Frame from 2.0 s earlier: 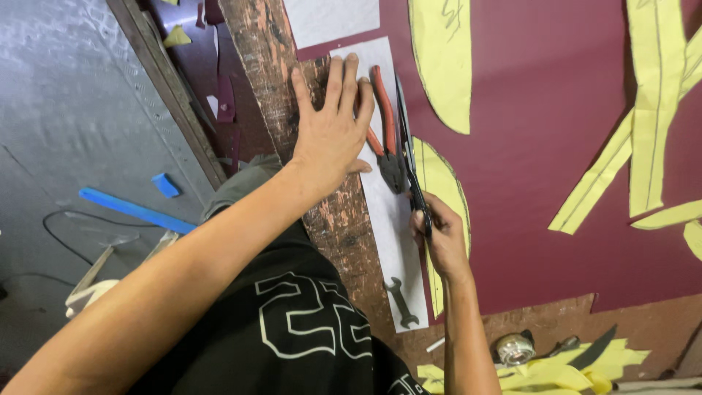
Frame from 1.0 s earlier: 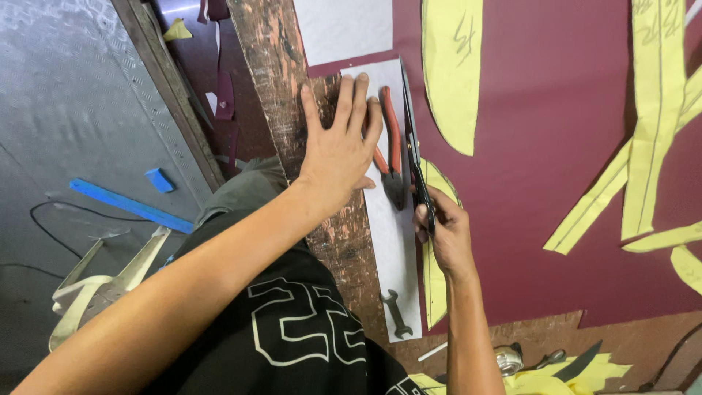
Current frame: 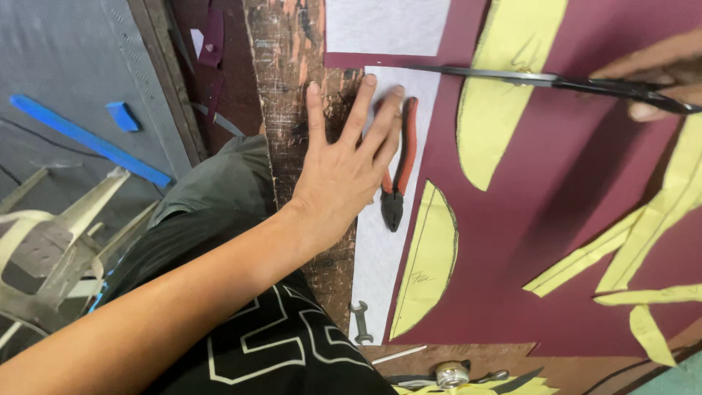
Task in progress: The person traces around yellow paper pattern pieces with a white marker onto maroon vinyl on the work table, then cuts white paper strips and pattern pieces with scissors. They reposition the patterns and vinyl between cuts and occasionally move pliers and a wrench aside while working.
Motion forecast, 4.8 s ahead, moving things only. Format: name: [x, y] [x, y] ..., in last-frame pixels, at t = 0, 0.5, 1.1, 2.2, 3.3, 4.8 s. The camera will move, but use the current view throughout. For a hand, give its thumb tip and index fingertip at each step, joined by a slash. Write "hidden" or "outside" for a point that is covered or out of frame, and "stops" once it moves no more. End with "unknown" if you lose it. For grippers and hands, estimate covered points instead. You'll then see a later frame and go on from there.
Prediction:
black scissors: [557, 81] [554, 80] [524, 81] [491, 245] outside outside
red-handled pliers: [399, 178] [399, 178] [399, 178] [399, 178] outside [409, 55]
steel wrench: [361, 323] [361, 323] [361, 323] [361, 323] [361, 323] [515, 292]
white marker pencil: [399, 354] [399, 354] [399, 354] [399, 354] [399, 354] [411, 332]
left hand: [352, 179]/[392, 115] [361, 171]/[396, 110] [363, 180]/[398, 111] [352, 161]/[386, 131] outside [492, 205]/[510, 207]
right hand: [610, 107]/[570, 85] [612, 116]/[575, 89] [601, 113]/[567, 79] [468, 281]/[466, 263] [355, 316]/[363, 308] [394, 309]/[397, 310]

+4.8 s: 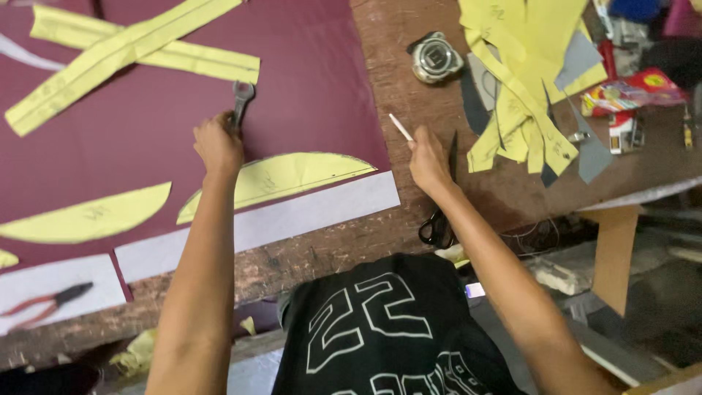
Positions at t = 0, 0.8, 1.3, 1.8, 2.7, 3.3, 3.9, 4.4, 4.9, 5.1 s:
steel wrench: [240, 106] [228, 131] stops
white marker pencil: [403, 129] [407, 198] [400, 178] [395, 157] [403, 190] [403, 199] [373, 206] [330, 216] [356, 217] [382, 199]
white-backed maroon template strip: [263, 225] [278, 239] [282, 238] [280, 227] [308, 233] stops
maroon vinyl strip: hidden hidden hidden [325, 240] [285, 241] [304, 235] [307, 232] [277, 247] [264, 242] [269, 232]
left hand: [235, 127]/[232, 111] [250, 251]/[217, 236] [242, 243]/[227, 228] [206, 241]/[207, 233] [297, 248]/[269, 247] [292, 249]/[276, 232] [248, 250]/[179, 236] [266, 271]/[175, 248] [174, 243]/[153, 246] [231, 254]/[198, 256]
right hand: [409, 143]/[412, 137] [415, 208]/[419, 197] [410, 185]/[413, 180] [403, 164]/[401, 158] [418, 192]/[414, 186] [415, 198]/[412, 187] [371, 247]/[345, 235] [337, 232]/[304, 211] [371, 226]/[368, 224] [389, 203]/[388, 206]

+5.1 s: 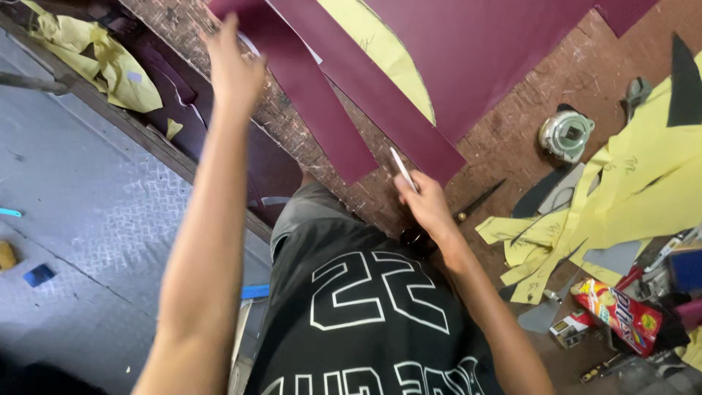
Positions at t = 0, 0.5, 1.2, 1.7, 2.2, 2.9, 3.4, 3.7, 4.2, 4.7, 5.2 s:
white marker pencil: [404, 170] [369, 174] [362, 168] [367, 173] [410, 133] [460, 153] [465, 139] [416, 114] [305, 58] [322, 115] [298, 59]
white-backed maroon template strip: [367, 82] [367, 82] [367, 82] [367, 82] [367, 82] [339, 57] [327, 21] [440, 101] [329, 52] [319, 142] outside
maroon vinyl strip: [302, 82] [321, 104] [324, 105] [324, 105] [324, 105] [320, 102] [321, 108] [325, 119] [275, 93] [277, 105] [142, 4]
left hand: [260, 54]/[239, 16] [356, 179]/[350, 142] [359, 181]/[355, 140] [358, 181]/[355, 139] [365, 187]/[358, 147] [280, 91]/[280, 60] outside [266, 63]/[295, 20] [305, 54]/[340, 25] [260, 72]/[301, 35] outside
right hand: [398, 180]/[394, 182] [390, 184]/[371, 163] [394, 177]/[366, 162] [396, 178]/[367, 164] [426, 147]/[418, 127] [449, 161]/[461, 157] [447, 152]/[460, 137] [562, 297]/[590, 283] [287, 70]/[286, 65] [309, 136]/[306, 104] [280, 43]/[272, 36]

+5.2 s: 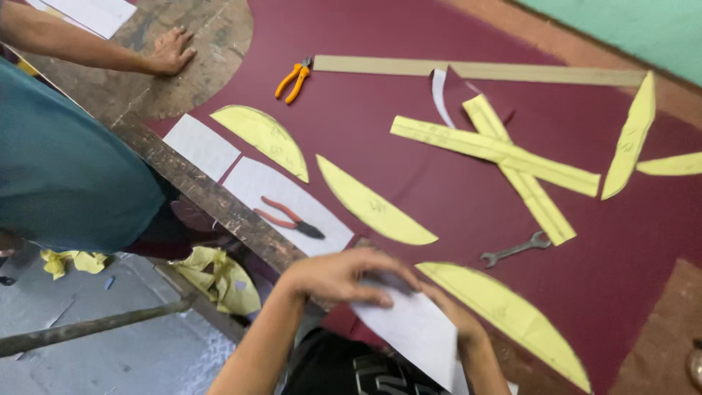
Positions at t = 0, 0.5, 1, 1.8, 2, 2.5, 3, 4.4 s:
white marker pencil: [435, 313] [411, 271] [397, 182] [449, 267] [429, 292] [435, 330] [520, 391] [361, 236]
white-backed maroon template strip: [417, 329] [329, 227] [265, 92] [168, 13] hidden hidden hidden hidden
maroon vinyl strip: [351, 321] [330, 209] [307, 123] [161, 6] hidden hidden hidden hidden
left hand: [384, 305]/[410, 282] [296, 217]/[323, 180] [290, 94]/[290, 98] [378, 270]/[405, 268] [329, 202]/[346, 193] [351, 230]/[366, 213] outside [244, 190]/[234, 173]
right hand: [420, 304]/[403, 289] [389, 279]/[390, 269] [373, 186]/[379, 174] [436, 265]/[422, 266] [413, 289]/[404, 288] [421, 327]/[411, 321] [505, 383]/[500, 379] [356, 247]/[366, 243]

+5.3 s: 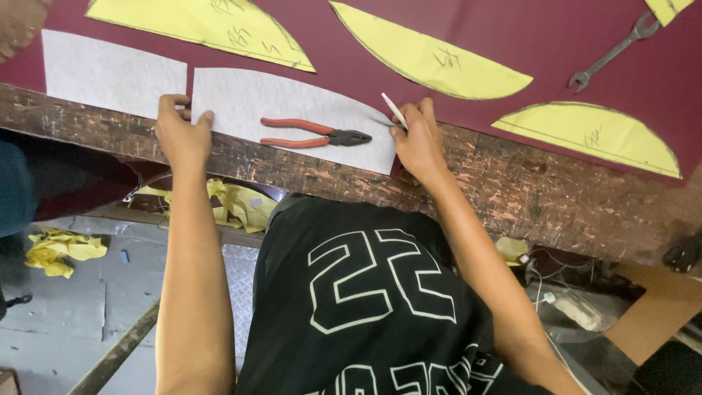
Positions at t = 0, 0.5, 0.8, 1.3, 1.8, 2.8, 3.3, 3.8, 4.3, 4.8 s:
white marker pencil: [395, 111] [405, 114] [409, 114] [417, 113] [408, 152] [402, 164] [473, 190] [390, 119] [400, 122] [419, 120]
left hand: [211, 116]/[187, 101] [203, 114]/[190, 100] [206, 119]/[195, 105] [207, 119]/[197, 108] [243, 120]/[241, 105] [357, 165]/[379, 121] [358, 166]/[380, 122] [209, 105]/[191, 83] [204, 111]/[191, 97] [203, 115]/[191, 94]
right hand: [394, 129]/[399, 119] [395, 128]/[403, 114] [400, 127]/[407, 114] [401, 127]/[410, 116] [399, 160]/[408, 148] [403, 174]/[407, 169] [465, 198]/[473, 192] [388, 135]/[396, 122] [394, 133]/[406, 121] [404, 132]/[419, 120]

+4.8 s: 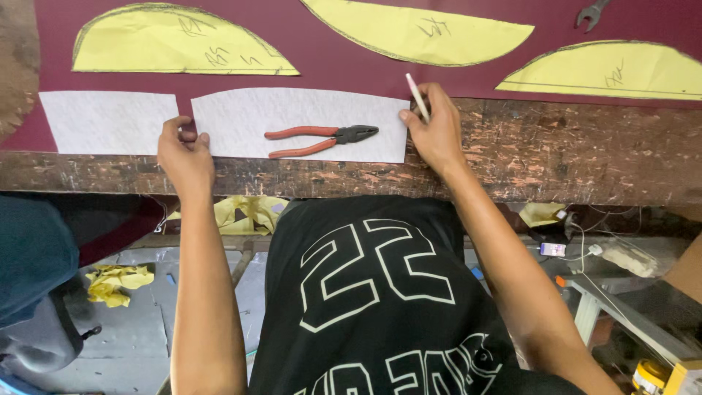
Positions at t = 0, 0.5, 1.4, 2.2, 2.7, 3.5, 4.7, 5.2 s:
white marker pencil: [418, 98] [414, 113] [418, 116] [413, 115] [416, 114] [412, 116] outside outside
wide curved white pattern piece: [299, 125] [297, 124] [298, 124] [300, 126] [298, 124] [295, 124] [271, 136] [271, 136]
left hand: [205, 138]/[189, 121] [228, 130]/[211, 111] [197, 132]/[189, 131] [194, 135]/[190, 128] [208, 126]/[196, 129] [207, 129]/[191, 127] [382, 141]/[372, 108] [357, 157]/[341, 131]
right hand: [405, 114]/[418, 98] [405, 127]/[412, 100] [401, 129]/[412, 102] [399, 131]/[408, 103] [401, 130]/[411, 101] [399, 131]/[406, 102] outside [619, 81]/[630, 62]

